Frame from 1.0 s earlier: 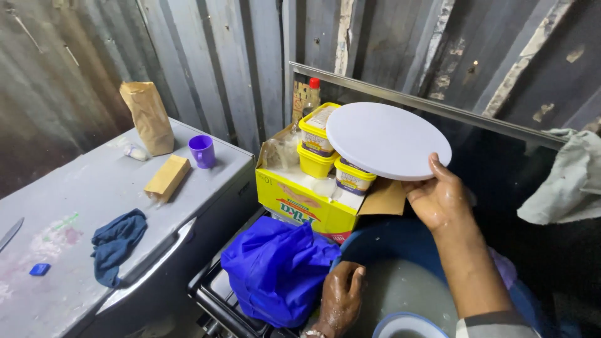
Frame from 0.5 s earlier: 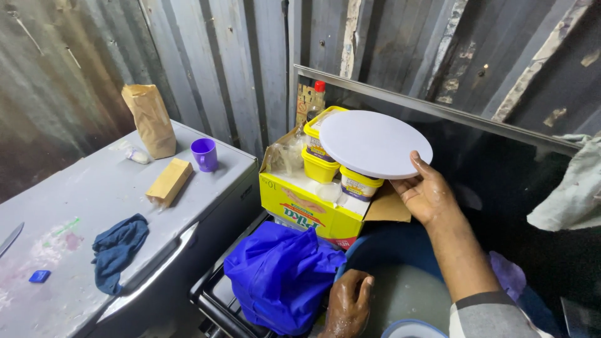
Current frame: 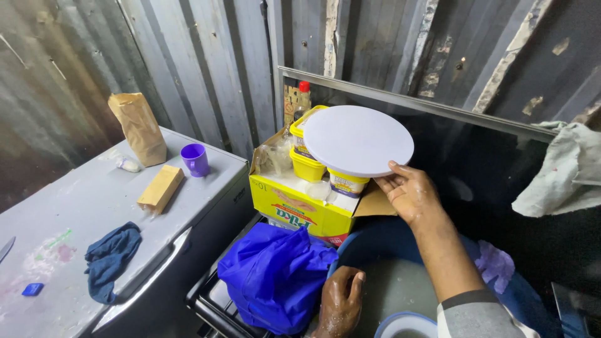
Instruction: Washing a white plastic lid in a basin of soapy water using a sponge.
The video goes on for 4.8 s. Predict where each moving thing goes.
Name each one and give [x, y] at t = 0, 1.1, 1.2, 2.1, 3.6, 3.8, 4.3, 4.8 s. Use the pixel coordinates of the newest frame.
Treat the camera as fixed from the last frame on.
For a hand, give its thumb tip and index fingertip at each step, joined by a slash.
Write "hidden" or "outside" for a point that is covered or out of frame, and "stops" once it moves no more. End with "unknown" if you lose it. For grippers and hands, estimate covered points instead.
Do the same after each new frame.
white plastic lid with blue rim: [409, 330] outside outside [421, 324] [401, 282] [403, 295] [403, 296] [410, 307]
purple sponge cloth: [494, 265] [494, 265] [494, 265] [494, 265] [396, 295] [429, 295] [426, 294] [446, 298]
left hand: [360, 274]/[363, 280] [370, 296]/[373, 297] [370, 297]/[372, 298] [383, 308]/[385, 299] [375, 304]/[376, 291] [368, 312]/[372, 298] [369, 310]/[372, 297] [366, 297]/[373, 289]
right hand: [390, 167]/[388, 157] outside outside/[431, 337] [457, 295]/[456, 288] [393, 301]/[389, 302] [439, 296]/[429, 299] [438, 297]/[428, 298] [454, 305]/[444, 291]

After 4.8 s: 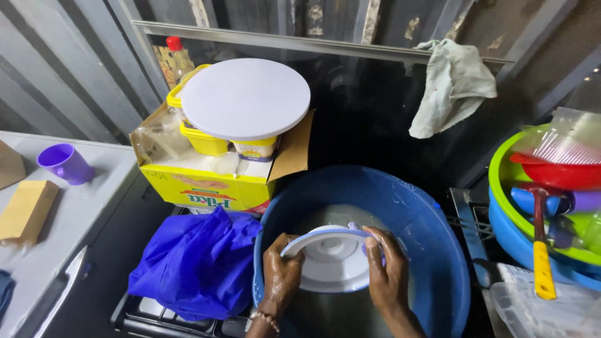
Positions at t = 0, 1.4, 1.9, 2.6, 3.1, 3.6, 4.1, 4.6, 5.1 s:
white plastic lid with blue rim: [332, 258] [349, 238] [346, 249] [357, 237] [364, 277] [369, 275] [360, 277] [352, 275] [360, 279]
purple sponge cloth: [362, 239] [383, 231] [369, 245] [388, 278] [375, 249] [394, 215] [364, 222] [370, 228] [345, 230]
left hand: [299, 257]/[303, 247] [311, 236]/[310, 238] [317, 241]/[319, 250] [327, 237]/[313, 223] [336, 271]/[359, 246] [331, 244]/[343, 235] [345, 257]/[353, 239] [337, 276]/[356, 243] [343, 248]/[351, 247]
right hand: [373, 240]/[364, 230] [399, 251]/[390, 238] [385, 258]/[373, 251] [389, 265]/[395, 265] [394, 257]/[380, 249] [404, 231]/[399, 209] [360, 229]/[358, 223] [379, 225]/[371, 213] [357, 236]/[340, 221]

